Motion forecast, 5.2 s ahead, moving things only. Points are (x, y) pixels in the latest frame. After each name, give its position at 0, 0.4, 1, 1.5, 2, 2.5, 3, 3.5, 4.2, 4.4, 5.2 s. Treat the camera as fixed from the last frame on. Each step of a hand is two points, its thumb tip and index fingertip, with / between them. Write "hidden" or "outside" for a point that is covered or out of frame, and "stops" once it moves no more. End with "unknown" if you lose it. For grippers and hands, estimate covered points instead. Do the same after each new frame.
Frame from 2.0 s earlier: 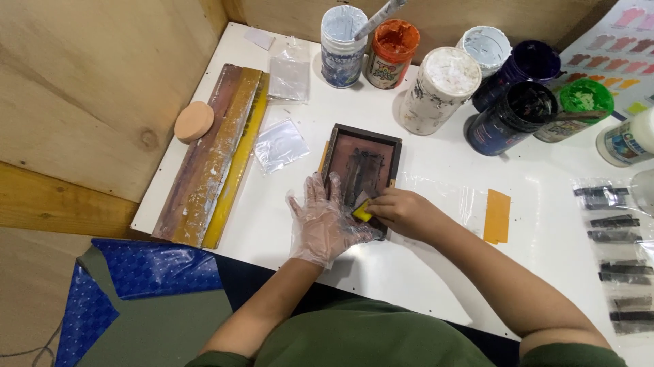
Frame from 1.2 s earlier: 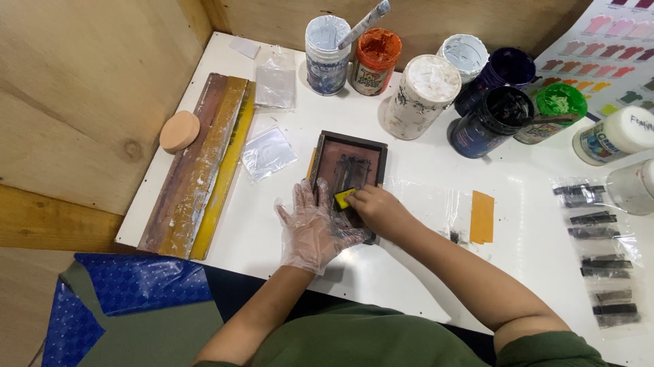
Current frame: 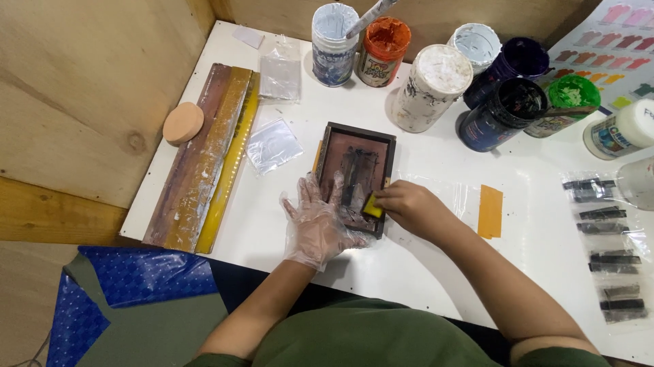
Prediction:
right hand: (384, 210)/(375, 203) (392, 220)/(379, 218) (384, 222)/(376, 218) (389, 207)/(377, 205) (384, 211)/(373, 209) (381, 212)/(373, 209) (387, 211)/(376, 208) (382, 202)/(375, 197) (385, 195)/(376, 195) (382, 205)/(371, 207) (386, 206)/(377, 206)

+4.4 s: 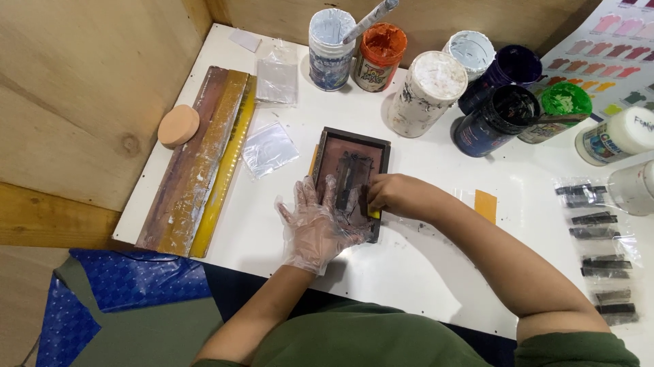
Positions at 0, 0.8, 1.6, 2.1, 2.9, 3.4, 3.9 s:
small yellow squeegee: (374, 212) (376, 212) (361, 225) (344, 205) (347, 188) (348, 202) (353, 208)
right hand: (380, 209)/(369, 211) (384, 210)/(375, 210) (367, 228)/(360, 224) (353, 206)/(349, 203) (353, 193)/(352, 188) (354, 205)/(352, 197) (360, 217)/(358, 209)

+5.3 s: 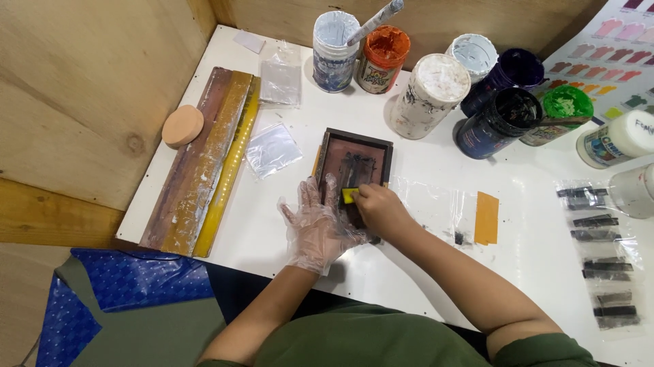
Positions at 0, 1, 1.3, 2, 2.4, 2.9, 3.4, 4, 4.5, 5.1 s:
small yellow squeegee: (349, 196) (358, 174) (356, 161) (360, 165) (416, 153) (463, 198) (484, 195) (471, 195) (476, 195) (472, 199)
black screen printing frame: (353, 185) (353, 185) (353, 185) (353, 185) (353, 185) (351, 186) (349, 186) (347, 187) (330, 167) (304, 153)
left hand: (365, 232)/(332, 178) (368, 238)/(330, 179) (369, 239)/(329, 179) (369, 241)/(330, 180) (371, 239)/(330, 180) (331, 207)/(307, 190) (314, 205)/(305, 204) (311, 204)/(304, 207) (300, 201)/(295, 201) (263, 191)/(254, 194)
right hand: (357, 199)/(358, 201) (364, 174)/(365, 168) (364, 160)/(365, 154) (365, 165)/(367, 159) (421, 153)/(422, 152) (473, 203)/(466, 205) (492, 200)/(487, 195) (478, 199)/(479, 192) (482, 200)/(484, 192) (479, 204)/(479, 195)

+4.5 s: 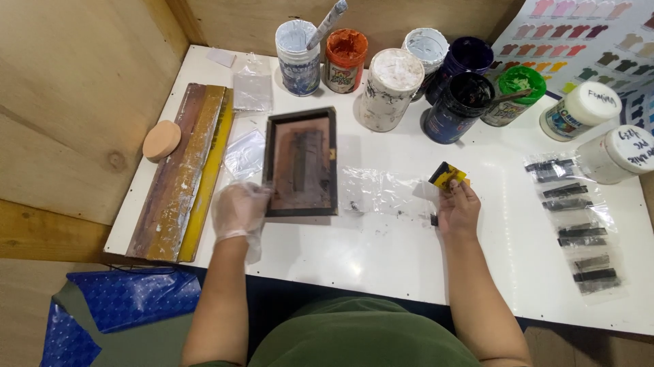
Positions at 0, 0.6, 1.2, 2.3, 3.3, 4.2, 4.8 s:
small yellow squeegee: (447, 177) (443, 181) (438, 187) (443, 210) (407, 245) (419, 224) (400, 209)
black screen printing frame: (301, 163) (276, 153) (318, 170) (330, 175) (361, 183) (294, 148) (294, 151)
left hand: (274, 196)/(271, 198) (238, 190)/(231, 195) (290, 200)/(275, 200) (302, 204)/(291, 205) (330, 202)/(316, 211) (264, 187)/(254, 194) (265, 186)/(253, 195)
right hand: (452, 181)/(454, 173) (450, 185)/(450, 177) (449, 189)/(443, 182) (453, 214)/(446, 211) (410, 247)/(408, 236) (423, 226)/(423, 221) (402, 210)/(403, 209)

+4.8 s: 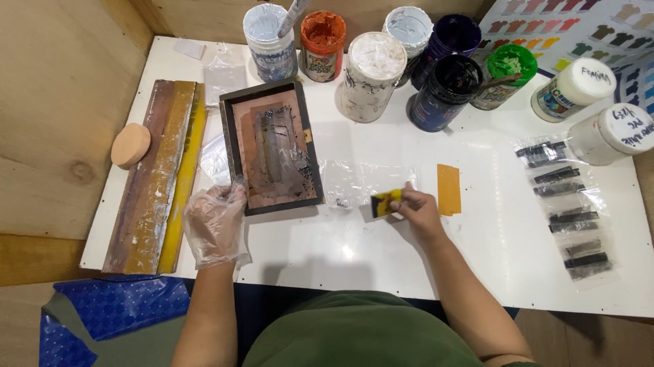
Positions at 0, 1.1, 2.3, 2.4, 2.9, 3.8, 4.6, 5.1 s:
small yellow squeegee: (386, 203) (424, 205) (382, 239) (382, 238) (378, 237) (376, 241) (378, 240) (405, 206)
black screen printing frame: (272, 148) (355, 183) (350, 177) stops
left hand: (242, 188)/(231, 198) (311, 201)/(304, 208) (323, 199)/(307, 210) (321, 199)/(306, 211) (326, 200)/(310, 212) (324, 201)/(308, 213) (322, 198)/(308, 205) (355, 210)/(328, 185)
right hand: (388, 205)/(389, 203) (432, 205)/(428, 197) (387, 239)/(385, 234) (387, 239)/(385, 234) (382, 238)/(382, 234) (381, 240)/(380, 236) (382, 241)/(381, 237) (411, 208)/(410, 201)

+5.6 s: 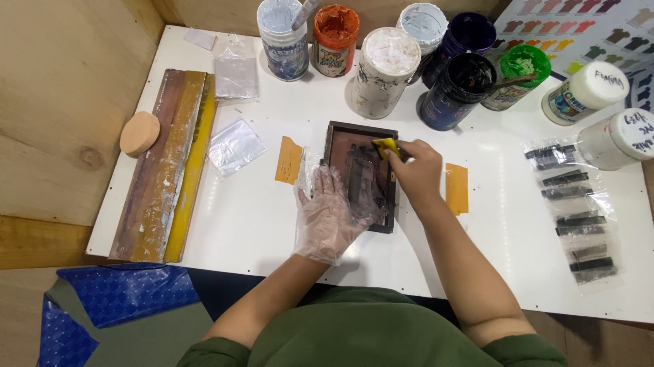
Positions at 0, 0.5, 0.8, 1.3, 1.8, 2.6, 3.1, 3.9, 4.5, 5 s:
small yellow squeegee: (385, 148) (374, 148) (367, 162) (383, 179) (383, 183) (384, 184) (361, 188) (367, 185) (361, 202) (359, 187)
left hand: (375, 219)/(336, 171) (366, 208)/(334, 169) (375, 221)/(336, 171) (379, 232)/(335, 174) (378, 234)/(336, 171) (377, 232)/(336, 173) (376, 232)/(334, 175) (375, 221)/(335, 166) (378, 229)/(337, 170) (374, 229)/(338, 170)
right hand: (388, 152)/(394, 143) (378, 153)/(379, 145) (373, 167)/(373, 161) (387, 187)/(390, 181) (389, 183)/(393, 181) (392, 182)/(397, 179) (362, 191)/(368, 189) (375, 187)/(377, 180) (364, 204)/(366, 208) (363, 191)/(364, 194)

